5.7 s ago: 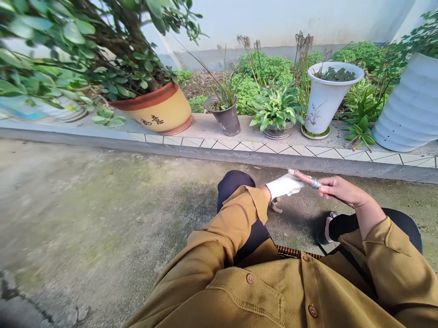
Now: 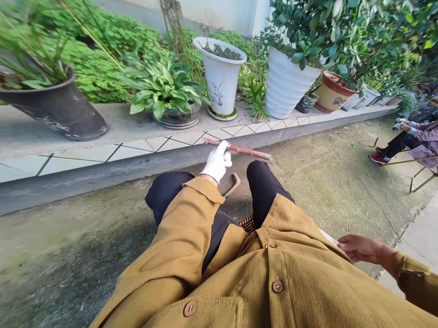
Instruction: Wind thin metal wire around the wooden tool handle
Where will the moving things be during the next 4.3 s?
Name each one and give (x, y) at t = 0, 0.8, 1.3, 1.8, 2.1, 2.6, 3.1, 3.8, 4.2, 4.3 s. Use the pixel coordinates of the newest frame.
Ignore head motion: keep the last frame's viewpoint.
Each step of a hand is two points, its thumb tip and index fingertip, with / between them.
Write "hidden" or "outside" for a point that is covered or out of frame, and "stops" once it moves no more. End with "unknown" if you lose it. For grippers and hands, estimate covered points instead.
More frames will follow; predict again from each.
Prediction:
straight reddish wooden handle with wire coil: (238, 149) (251, 182) (242, 187) (231, 185) (224, 175) (226, 174) (224, 149) (222, 149) (235, 150) (235, 152)
black smartphone: (330, 239) (247, 221) (242, 217) (241, 213) (240, 215) (243, 213) (252, 207) (272, 197) (295, 206) (301, 209)
left hand: (229, 141)/(227, 149) (227, 170)/(238, 176) (231, 174)/(233, 183) (217, 175)/(221, 182) (203, 171)/(213, 175) (204, 169)/(215, 172) (203, 141)/(212, 146) (202, 141)/(211, 146) (219, 140)/(227, 147) (220, 141)/(228, 147)
right hand: (336, 246)/(339, 249) (262, 229)/(254, 232) (243, 212)/(235, 222) (242, 200)/(228, 216) (245, 199)/(229, 221) (248, 198)/(231, 221) (252, 195)/(244, 207) (276, 197)/(271, 196) (303, 216)/(294, 208) (310, 215)/(295, 212)

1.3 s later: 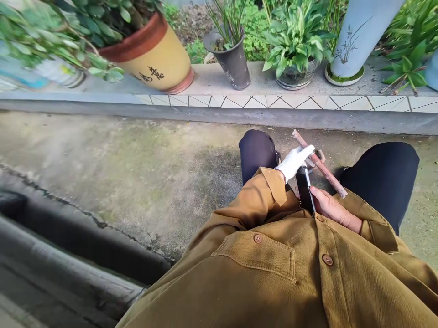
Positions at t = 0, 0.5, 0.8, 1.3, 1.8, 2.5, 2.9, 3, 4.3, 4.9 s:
straight reddish wooden handle with wire coil: (319, 164) (309, 156) (308, 144) (310, 143) (321, 117) (319, 116) (333, 122) (333, 124) (329, 117) (312, 106)
black smartphone: (305, 190) (305, 186) (303, 187) (306, 188) (317, 188) (348, 194) (376, 226) (383, 235) (342, 204) (398, 195)
left hand: (315, 146)/(313, 155) (301, 141)/(301, 149) (292, 132)/(298, 139) (293, 130)/(300, 137) (305, 101)/(310, 110) (303, 101)/(310, 110) (321, 105)/(326, 115) (321, 106)/(326, 116) (314, 102)/(322, 109) (289, 93)/(302, 97)
right hand: (308, 186)/(297, 189) (313, 176)/(293, 181) (316, 176)/(293, 185) (319, 178)/(294, 186) (325, 177)/(311, 182) (354, 198)/(347, 192) (381, 244)/(372, 225) (394, 252)/(370, 230) (358, 217)/(347, 207) (409, 208)/(401, 198)

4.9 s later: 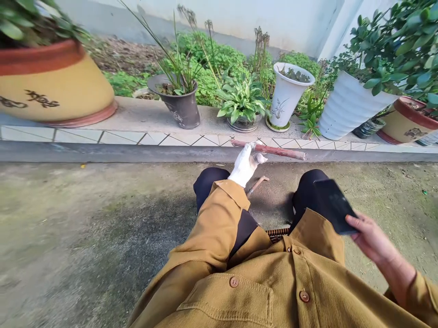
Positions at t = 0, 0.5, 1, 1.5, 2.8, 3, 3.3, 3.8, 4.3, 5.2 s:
straight reddish wooden handle with wire coil: (268, 150) (275, 160) (277, 162) (278, 162) (290, 160) (287, 188) (291, 153) (293, 179) (294, 162) (289, 183)
black smartphone: (337, 207) (327, 148) (311, 140) stops
left hand: (249, 141)/(259, 144) (257, 147)/(266, 150) (258, 146)/(268, 151) (270, 153)/(272, 157) (283, 173)/(280, 178) (281, 173)/(278, 177) (283, 172)/(280, 178) (282, 168)/(280, 171) (286, 173)/(284, 178) (282, 176)/(279, 179)
right hand: (345, 215)/(339, 209) (328, 151)/(330, 150) (319, 140)/(317, 141) (311, 137)/(303, 141) (288, 165)/(285, 165) (295, 186)/(291, 184) (291, 155)/(287, 155) (302, 184)/(297, 185) (294, 166)/(290, 165) (291, 185)/(292, 186)

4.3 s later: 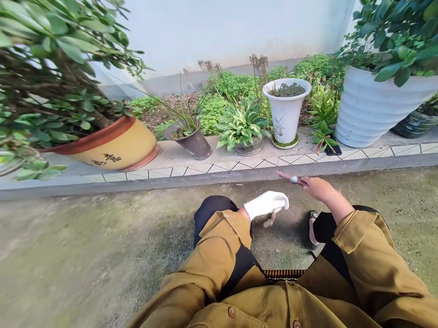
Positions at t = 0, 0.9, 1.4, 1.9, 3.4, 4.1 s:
straight reddish wooden handle with wire coil: (304, 183) (298, 212) (305, 182) (302, 185) (309, 175) (306, 177)
bent wooden stick: (270, 221) (270, 221) (272, 237) (273, 228) (261, 222) (271, 222)
right hand: (304, 189)/(301, 187) (299, 214)/(302, 215) (301, 182)/(303, 184) (296, 189)/(294, 194) (303, 170)/(301, 175) (301, 176)/(298, 182)

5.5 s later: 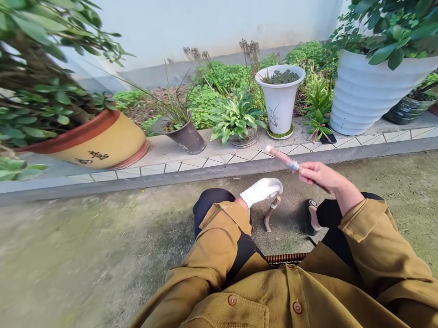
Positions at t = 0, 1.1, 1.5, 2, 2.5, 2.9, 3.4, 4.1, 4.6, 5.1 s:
straight reddish wooden handle with wire coil: (301, 171) (297, 188) (304, 168) (296, 199) (300, 195) (307, 169) (305, 171) (290, 201) (288, 211) (288, 203)
bent wooden stick: (269, 215) (265, 218) (265, 218) (265, 218) (266, 212) (261, 198) stops
left hand: (281, 189)/(281, 193) (282, 200)/(281, 203) (281, 192)/(281, 197) (280, 189)/(280, 194) (280, 192)/(279, 196) (280, 190)/(280, 195) (278, 181)/(282, 178) (291, 194)/(289, 194) unknown
right hand: (298, 172)/(294, 177) (295, 190)/(299, 192) (298, 168)/(298, 173) (294, 205)/(295, 207) (300, 200)/(303, 201) (303, 172)/(306, 179) (297, 170)/(298, 174) (288, 180)/(287, 181) (285, 197)/(288, 201) (285, 201)/(287, 206)

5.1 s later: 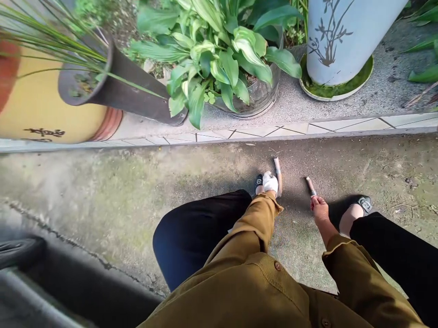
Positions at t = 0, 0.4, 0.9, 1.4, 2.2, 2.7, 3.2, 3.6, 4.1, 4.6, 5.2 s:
straight reddish wooden handle with wire coil: (315, 196) (317, 194) (317, 195) (319, 201) (364, 254) (367, 241) (367, 249) (381, 252) (384, 258) (375, 260) (366, 250)
bent wooden stick: (279, 177) (279, 175) (279, 177) (283, 182) (319, 266) (369, 253) stops
left hand: (274, 174)/(271, 169) (280, 166)/(277, 165) (276, 163)/(278, 163) (303, 169)/(304, 170) (351, 206)/(347, 207) (359, 201)/(347, 196) (351, 196)/(355, 180) (352, 213)/(352, 204) (353, 217)/(351, 210) (363, 217)/(348, 214) (360, 219)/(346, 212)
right hand: (311, 194)/(313, 199) (315, 190)/(316, 195) (316, 190)/(316, 196) (318, 186)/(319, 191) (352, 194)/(344, 192) (348, 187)/(342, 190) (353, 192)/(355, 199) (348, 207)/(358, 215) (352, 210)/(361, 219) (347, 213)/(354, 217) (344, 210)/(350, 217)

